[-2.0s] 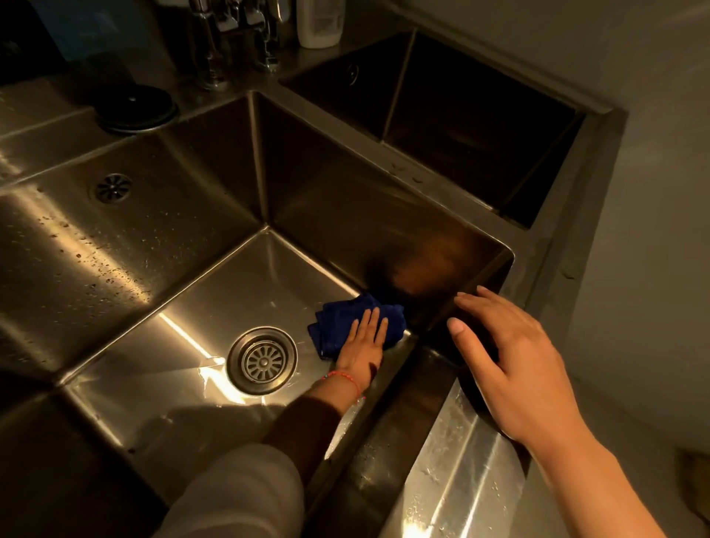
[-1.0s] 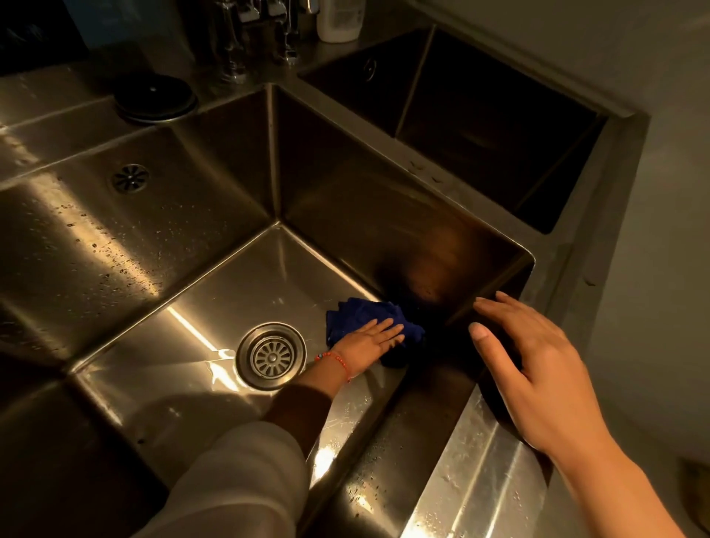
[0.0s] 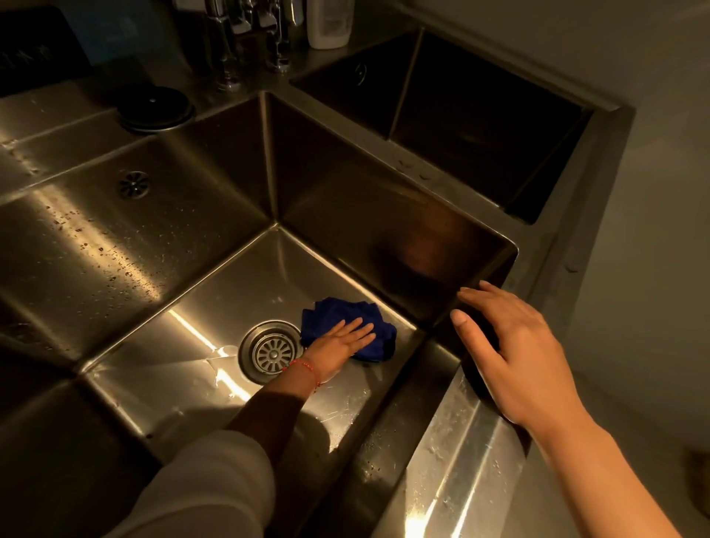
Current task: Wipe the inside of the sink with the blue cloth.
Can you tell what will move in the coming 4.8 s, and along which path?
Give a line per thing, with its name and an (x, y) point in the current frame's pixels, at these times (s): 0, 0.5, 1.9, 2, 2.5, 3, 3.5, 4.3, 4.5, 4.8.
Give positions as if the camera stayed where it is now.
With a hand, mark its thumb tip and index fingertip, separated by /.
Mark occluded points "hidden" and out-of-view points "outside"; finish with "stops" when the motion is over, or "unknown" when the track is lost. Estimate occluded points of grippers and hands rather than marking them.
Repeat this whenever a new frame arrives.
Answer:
blue cloth: (348, 328) (347, 343) (335, 369) (334, 369) (325, 382) (317, 396) (312, 397) (296, 420) (292, 421) (283, 418)
left hand: (340, 344)/(375, 326) (354, 366)/(377, 344) (328, 393)/(362, 365) (326, 392)/(361, 365) (316, 406)/(351, 382) (306, 424)/(344, 398) (329, 421)/(338, 382) (316, 438)/(300, 392) (314, 434)/(294, 393) (309, 424)/(280, 389)
right hand: (458, 312)/(450, 286) (453, 308)/(450, 286) (454, 310)/(453, 290) (454, 310)/(453, 290) (453, 311)/(454, 292) (454, 314)/(453, 294) (418, 317)/(416, 297) (421, 325)/(417, 305) stops

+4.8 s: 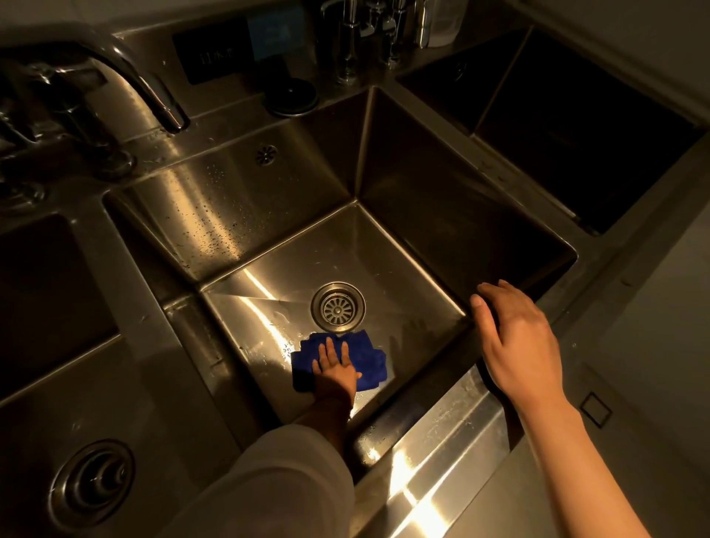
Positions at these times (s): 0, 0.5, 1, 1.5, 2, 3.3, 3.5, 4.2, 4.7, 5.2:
blue cloth: (338, 361) (330, 354) (326, 352) (312, 352) (291, 334) (284, 318) (284, 318) (289, 303) (289, 301) (305, 285)
left hand: (358, 370)/(339, 338) (354, 364)/(341, 329) (363, 407)/(321, 331) (336, 357)/(320, 326) (316, 339)/(303, 308) (309, 325)/(287, 298) (312, 315)/(276, 302) (306, 314)/(290, 283) (317, 303)/(284, 287) (322, 297)/(302, 267)

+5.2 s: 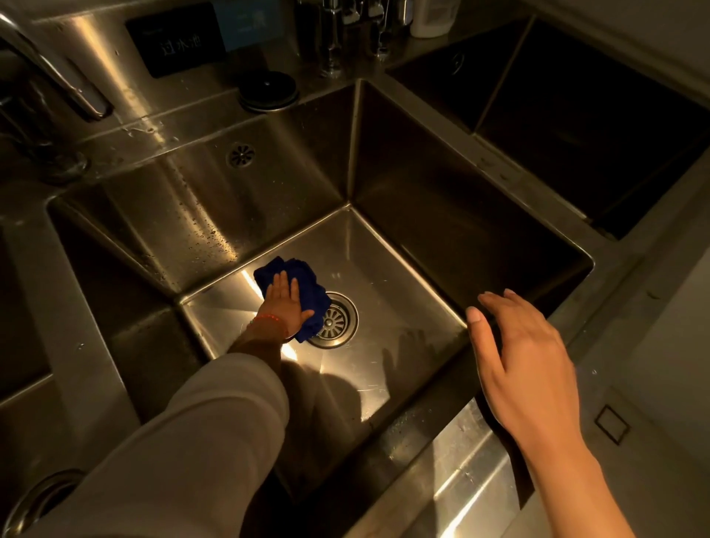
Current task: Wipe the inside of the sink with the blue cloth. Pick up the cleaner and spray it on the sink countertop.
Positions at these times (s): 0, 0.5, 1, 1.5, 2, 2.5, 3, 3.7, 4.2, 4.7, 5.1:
blue cloth: (293, 295) (293, 297) (293, 296) (299, 292) (302, 289) (303, 291) (309, 286) (323, 265) (323, 227) (386, 216) (596, 201)
left hand: (311, 308)/(290, 276) (287, 314)/(287, 278) (275, 308)/(294, 278) (287, 300)/(301, 273) (295, 296)/(304, 271) (298, 302)/(303, 268) (299, 278)/(307, 246) (298, 261)/(313, 210) (309, 239)/(332, 163) (337, 329)/(351, 237) (542, 294)/(556, 193)
right hand: (470, 313)/(472, 295) (473, 311)/(475, 294) (474, 309)/(477, 293) (471, 309)/(475, 293) (474, 309)/(475, 293) (471, 304)/(476, 294) (467, 320)/(475, 300) (351, 328)/(374, 272) (316, 329)/(339, 242) (413, 281)/(419, 211) (616, 244)/(654, 171)

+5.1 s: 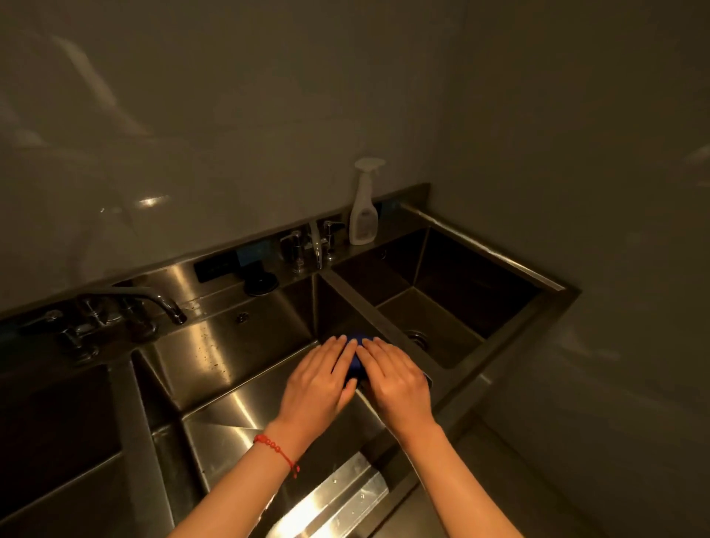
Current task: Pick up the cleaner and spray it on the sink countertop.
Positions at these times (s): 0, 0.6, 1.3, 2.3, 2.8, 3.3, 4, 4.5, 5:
blue cloth: (357, 357) (410, 322) (411, 265) (437, 235) (437, 237) (433, 231) (438, 217) (431, 207) (424, 192)
left hand: (348, 396)/(346, 354) (395, 366)/(402, 322) (400, 301)/(403, 265) (436, 267)/(423, 240) (439, 262)/(437, 238) (438, 256)/(435, 232) (406, 212)/(400, 189) (390, 184)/(382, 165) (375, 180)/(370, 162)
right hand: (365, 374)/(362, 349) (419, 338)/(417, 317) (425, 284)/(420, 254) (456, 232)/(449, 222) (454, 256)/(448, 232) (445, 247)/(442, 226) (450, 221)/(446, 206) (442, 215)/(439, 197) (436, 185)/(427, 185)

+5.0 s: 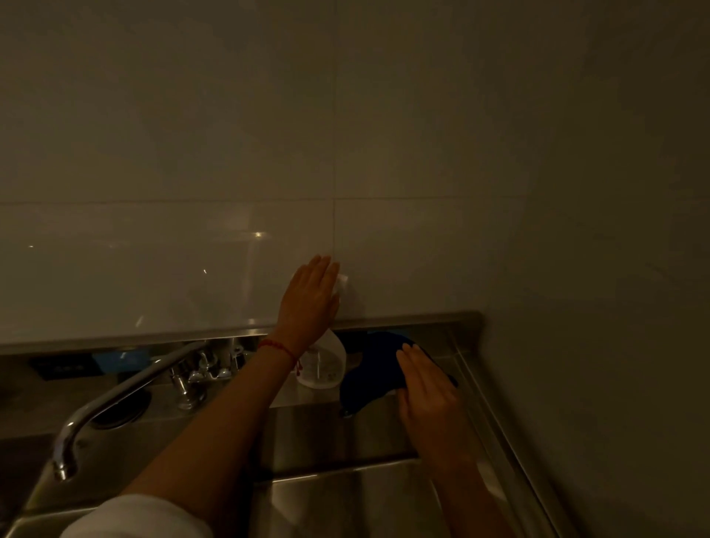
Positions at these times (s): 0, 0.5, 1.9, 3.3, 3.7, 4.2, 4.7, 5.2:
blue cloth: (384, 369) (385, 365) (337, 400) outside outside hidden hidden hidden
white spray bottle: (321, 333) (320, 334) (292, 367) outside outside hidden hidden hidden
left hand: (328, 305)/(326, 273) (312, 307)/(322, 273) (271, 335)/(282, 303) outside unknown
right hand: (413, 366)/(405, 354) (410, 365)/(403, 348) (373, 397)/(366, 377) outside outside unknown

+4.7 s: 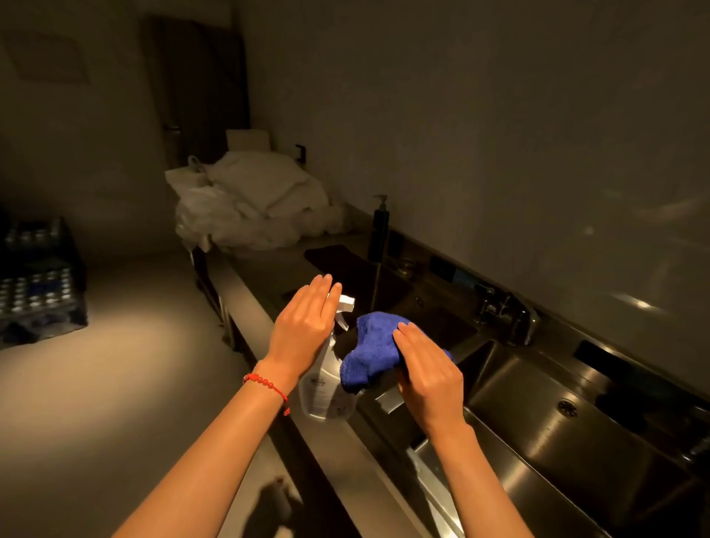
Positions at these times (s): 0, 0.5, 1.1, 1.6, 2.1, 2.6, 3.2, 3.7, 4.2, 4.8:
blue cloth: (380, 349) (315, 304) (269, 270) (235, 236) (234, 221) (262, 202) (300, 204) (319, 207) (333, 207) (349, 208)
white spray bottle: (328, 362) (267, 328) (228, 297) (198, 254) (200, 232) (238, 214) (281, 208) (304, 203) (325, 200) (345, 201)
left hand: (317, 326)/(327, 293) (250, 303)/(256, 273) (209, 280)/(212, 249) (192, 238)/(195, 214) (200, 215)/(204, 194) (238, 197)/(242, 181) (286, 192)/(290, 180) (311, 190)/(317, 178) (331, 189)/(337, 177) (349, 192)/(358, 181)
right hand: (394, 366)/(402, 334) (330, 316)/(330, 289) (285, 277)/(279, 256) (249, 245)/(244, 225) (245, 226)/(243, 211) (270, 199)/(273, 196) (308, 203)/(310, 198) (325, 215)/(325, 201) (337, 212)/(339, 202) (350, 217)/(352, 203)

